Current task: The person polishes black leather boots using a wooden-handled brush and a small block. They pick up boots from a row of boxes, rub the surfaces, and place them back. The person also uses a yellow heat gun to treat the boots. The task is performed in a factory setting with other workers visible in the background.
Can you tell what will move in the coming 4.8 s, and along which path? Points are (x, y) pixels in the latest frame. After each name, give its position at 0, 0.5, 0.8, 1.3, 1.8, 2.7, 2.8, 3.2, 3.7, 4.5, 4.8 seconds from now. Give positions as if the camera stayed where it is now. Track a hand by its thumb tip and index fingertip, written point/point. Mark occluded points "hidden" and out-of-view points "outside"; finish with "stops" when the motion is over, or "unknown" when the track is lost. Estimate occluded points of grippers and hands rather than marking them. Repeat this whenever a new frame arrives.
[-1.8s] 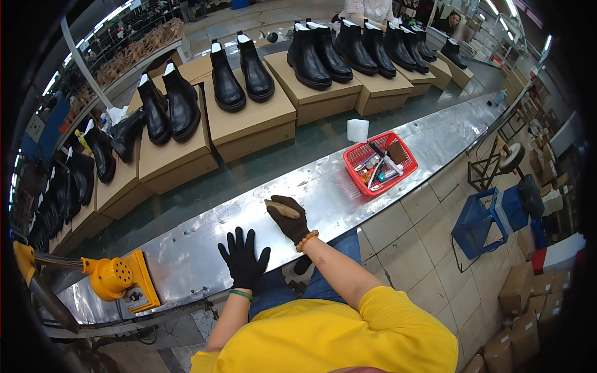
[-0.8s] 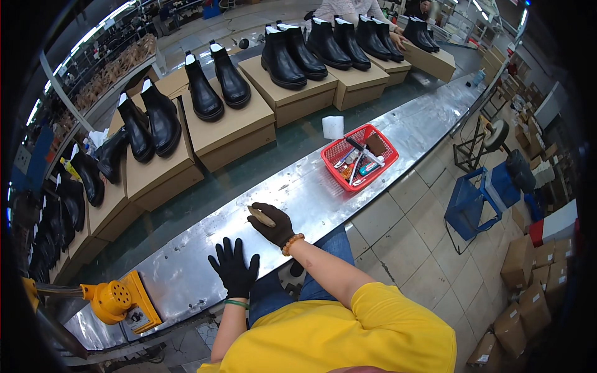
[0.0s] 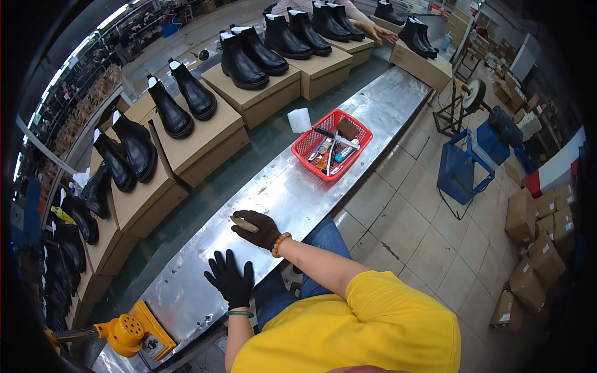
wooden stick tool: (244, 224) (246, 221) (246, 223) (253, 220) (257, 216) (253, 222) (252, 221) (250, 217) (250, 211) (243, 218) (217, 243)
black leather ankle boot: (97, 190) (97, 190) (97, 190) (97, 190) (97, 190) (98, 181) (98, 184) (96, 228) (162, 288) (170, 270) (181, 248)
right hand: (234, 230)/(236, 216) (236, 226)/(238, 210) (236, 227)/(239, 213) (240, 225)/(242, 211) (245, 220)/(247, 206) (242, 226)/(243, 211) (241, 226)/(243, 211) (240, 221)/(241, 208) (238, 215)/(239, 204) (235, 224)/(229, 209) (204, 246)/(197, 235)

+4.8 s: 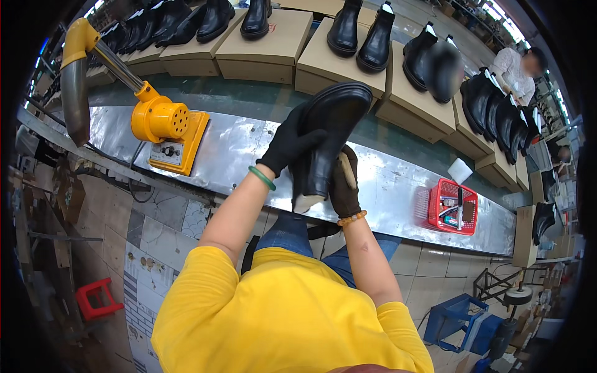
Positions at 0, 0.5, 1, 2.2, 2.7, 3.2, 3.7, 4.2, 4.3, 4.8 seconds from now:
wooden stick tool: (347, 170) (331, 165) (300, 161) (351, 167) (349, 173) (344, 177) (341, 179) stops
black leather ankle boot: (324, 140) (292, 157) (264, 153) (204, 172) (137, 177) (112, 172) (126, 169) (107, 173) (100, 174) (138, 172)
left hand: (325, 134)/(309, 102) (290, 134)/(268, 113) (272, 148)/(242, 131) (179, 152)/(198, 139) (113, 174)/(128, 155) (88, 174)/(97, 155) (101, 168)/(113, 152) (85, 171)/(94, 156) (79, 179)/(86, 161) (118, 158)/(132, 144)
right hand: (339, 161)/(339, 147) (317, 155)/(307, 147) (280, 164)/(291, 136) (339, 163)/(346, 151) (336, 169)/(341, 159) (334, 175)/(339, 162) (330, 177)/(335, 164) stops

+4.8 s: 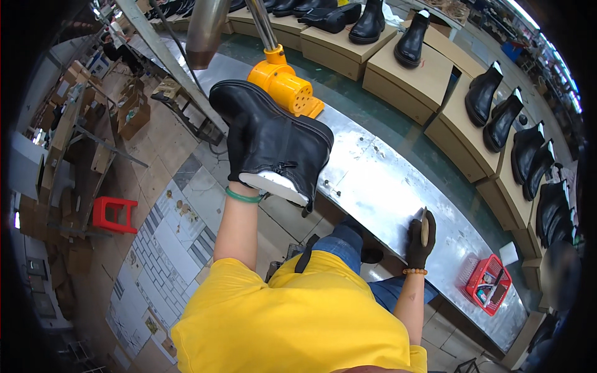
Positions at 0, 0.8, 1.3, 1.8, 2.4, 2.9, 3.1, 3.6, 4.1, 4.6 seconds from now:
wooden stick tool: (424, 228) (420, 226) (434, 233) (436, 233) (451, 190) (452, 181) (449, 177) (451, 184) (448, 182) (450, 164)
black leather ankle boot: (275, 142) (258, 153) (383, 207) (386, 208) (393, 209) stops
left hand: (245, 114)/(264, 107) (238, 140)/(252, 129) (387, 180)/(393, 180) (392, 205)/(396, 164) (404, 209)/(399, 160) (409, 210)/(404, 159) (411, 211)/(407, 171) (407, 212)/(408, 167) (406, 210)/(409, 156) (404, 213)/(403, 166)
right hand: (416, 223)/(425, 213) (412, 222)/(422, 211) (433, 227)/(438, 221) (437, 227)/(437, 222) (468, 176)/(457, 181) (466, 164)/(452, 172) (450, 156)/(442, 163) (471, 171)/(456, 178) (471, 177)/(456, 178) (457, 143)/(449, 155)

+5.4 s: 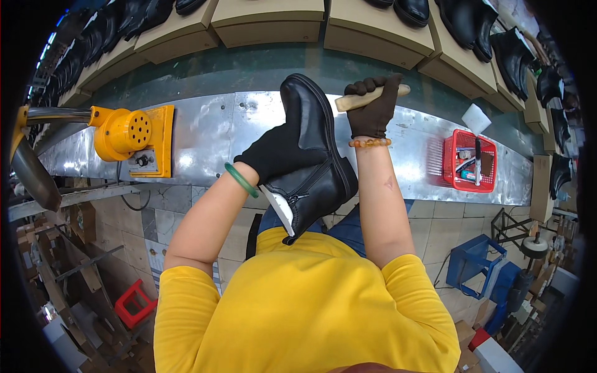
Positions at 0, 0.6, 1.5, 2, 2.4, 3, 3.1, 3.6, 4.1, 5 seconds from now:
wooden stick tool: (372, 97) (359, 88) (352, 80) (360, 128) (391, 157) (377, 144) (370, 123) (328, 115) (329, 113) (378, 106)
black leather ankle boot: (312, 160) (313, 159) (312, 162) (321, 157) (337, 156) (339, 155) (331, 159) (323, 173) (326, 174) (320, 169)
left hand: (323, 157)/(289, 92) (324, 154)/(292, 89) (323, 156)/(292, 91) (320, 163)/(308, 96) (327, 170)/(343, 107) (345, 146)/(325, 87) (322, 137)/(293, 102) (288, 132)/(239, 114) (291, 126)/(246, 108) (289, 86)/(296, 84)
right hand: (402, 75)/(378, 83) (366, 56)/(355, 75) (345, 50)/(342, 65) (345, 114)/(340, 112) (382, 143)/(374, 132) (370, 126)/(363, 120) (354, 118)/(352, 112) (315, 129)/(312, 121) (317, 128)/(314, 120) (409, 84)/(380, 92)

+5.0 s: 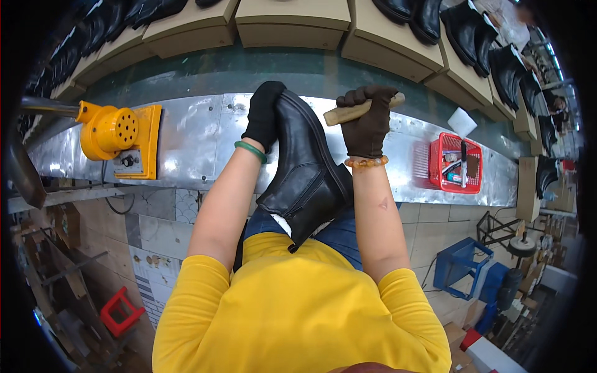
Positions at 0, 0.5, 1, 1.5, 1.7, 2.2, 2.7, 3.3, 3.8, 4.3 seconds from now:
wooden stick tool: (364, 108) (354, 98) (348, 96) (361, 98) (360, 98) (341, 77) (336, 74) (403, 131) (374, 198) (372, 201)
black leather ankle boot: (305, 173) (313, 168) (317, 170) (319, 168) (317, 168) (317, 168) (317, 170) (319, 165) (339, 140) (363, 133)
left hand: (276, 89)/(283, 87) (292, 81)/(296, 87) (298, 83)/(301, 87) (298, 81)/(301, 84) (298, 80)/(301, 84) (300, 80)/(301, 86) (297, 86)/(301, 86) (300, 78)/(302, 81) (275, 81)/(284, 80) (293, 86)/(302, 73)
right hand: (395, 86)/(366, 94) (384, 69)/(358, 90) (337, 72)/(333, 86) (378, 68)/(372, 91) (383, 70)/(370, 88) (335, 45)/(335, 66) (326, 43)/(328, 61) (390, 112)/(390, 107) (366, 187)/(374, 161) (391, 174)/(377, 166)

